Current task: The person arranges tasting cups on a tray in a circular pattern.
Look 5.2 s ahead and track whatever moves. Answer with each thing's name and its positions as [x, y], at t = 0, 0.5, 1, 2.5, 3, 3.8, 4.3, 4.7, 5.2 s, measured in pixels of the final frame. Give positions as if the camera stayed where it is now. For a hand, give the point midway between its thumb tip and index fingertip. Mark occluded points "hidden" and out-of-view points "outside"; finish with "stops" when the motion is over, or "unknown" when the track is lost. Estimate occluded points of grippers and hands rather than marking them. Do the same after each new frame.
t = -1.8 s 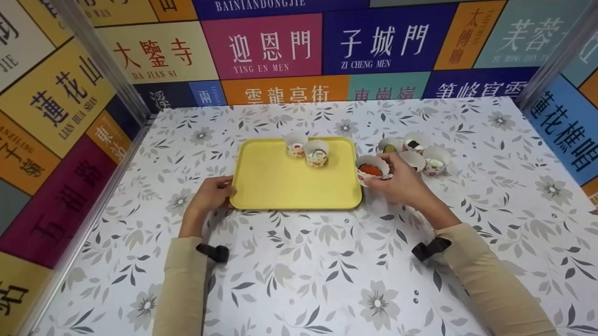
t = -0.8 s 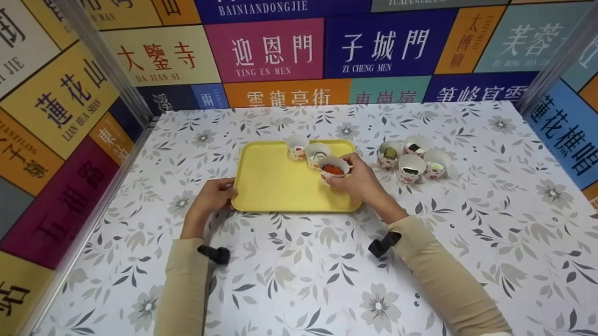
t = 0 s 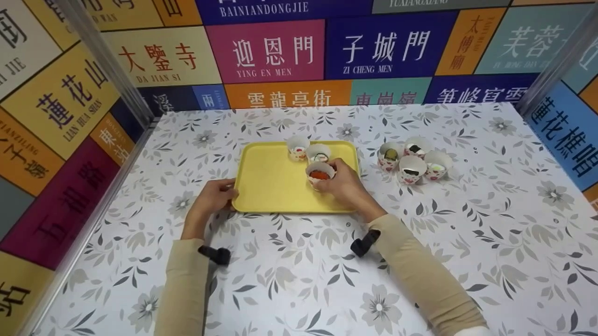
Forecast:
right hand: [325, 173] [326, 172] [326, 171] [405, 138] [434, 134] [450, 139] [445, 149] [441, 153] [441, 155]

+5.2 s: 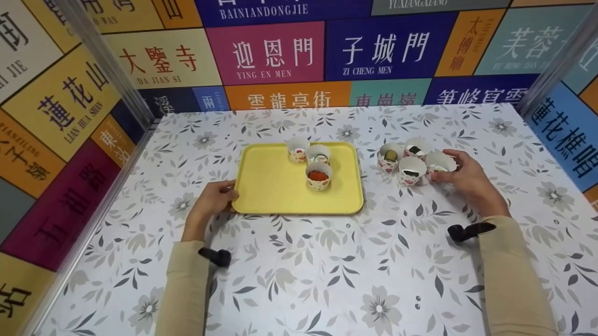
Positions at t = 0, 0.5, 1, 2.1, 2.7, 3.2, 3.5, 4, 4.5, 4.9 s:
paper cup with white and light green food: [441, 166] [447, 158] [441, 149] [390, 161] [368, 174] [355, 179] [341, 182] [319, 190] [308, 190] [303, 189]
right hand: [441, 157] [448, 150] [440, 140] [392, 155] [372, 167] [358, 170] [345, 175] [322, 184] [313, 183] [309, 182]

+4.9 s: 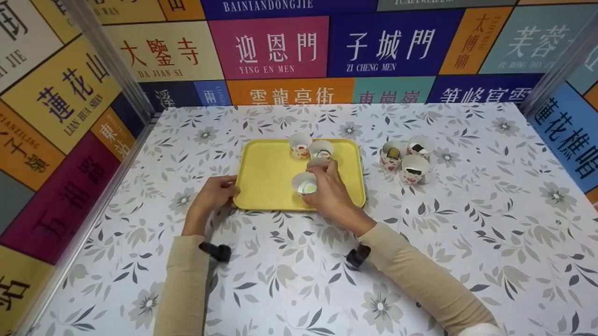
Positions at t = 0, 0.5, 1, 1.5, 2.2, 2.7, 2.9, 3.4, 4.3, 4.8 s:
right hand: [311, 179] [310, 178] [313, 175] [349, 155] [393, 155] [421, 149] [423, 151] [421, 156] stops

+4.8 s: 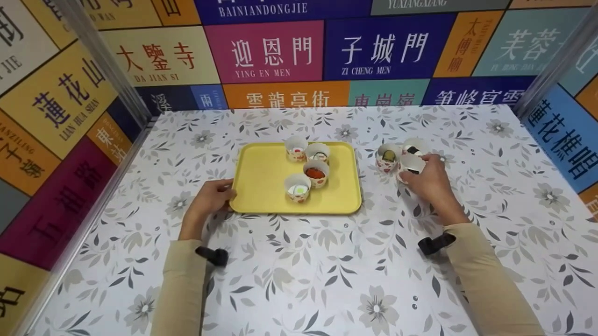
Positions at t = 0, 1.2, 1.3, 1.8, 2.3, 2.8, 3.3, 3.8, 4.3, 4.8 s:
paper cup with dark seaweed strip sushi: [411, 167] [396, 160] [390, 160] [360, 162] [331, 163] [308, 155] [284, 157] [276, 162] [271, 172] [274, 176]
right hand: [418, 161] [401, 153] [395, 154] [366, 155] [337, 155] [313, 148] [288, 151] [280, 156] [278, 167] [282, 170]

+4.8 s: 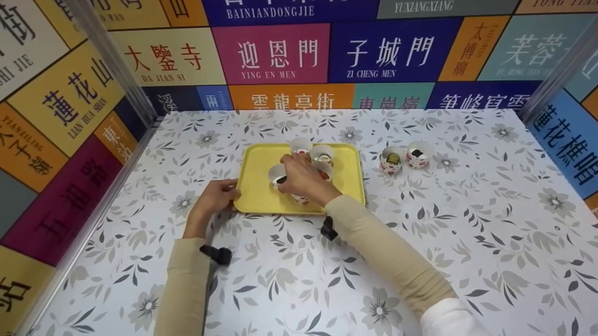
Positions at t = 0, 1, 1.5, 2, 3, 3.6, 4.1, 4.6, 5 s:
right hand: [286, 171] [311, 150] [346, 144] [381, 139] [418, 143] [421, 145] [421, 146] [422, 145] [425, 142]

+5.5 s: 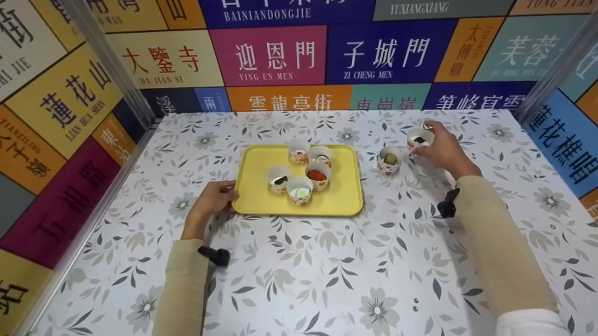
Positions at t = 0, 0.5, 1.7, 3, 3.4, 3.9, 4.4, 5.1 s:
paper cup with seaweed rice ball: [420, 141] [402, 136] [325, 133] [279, 144] [275, 149] [272, 155] [268, 164] [269, 165]
right hand: [424, 131] [404, 125] [328, 127] [282, 136] [279, 142] [276, 147] [277, 147] [293, 131]

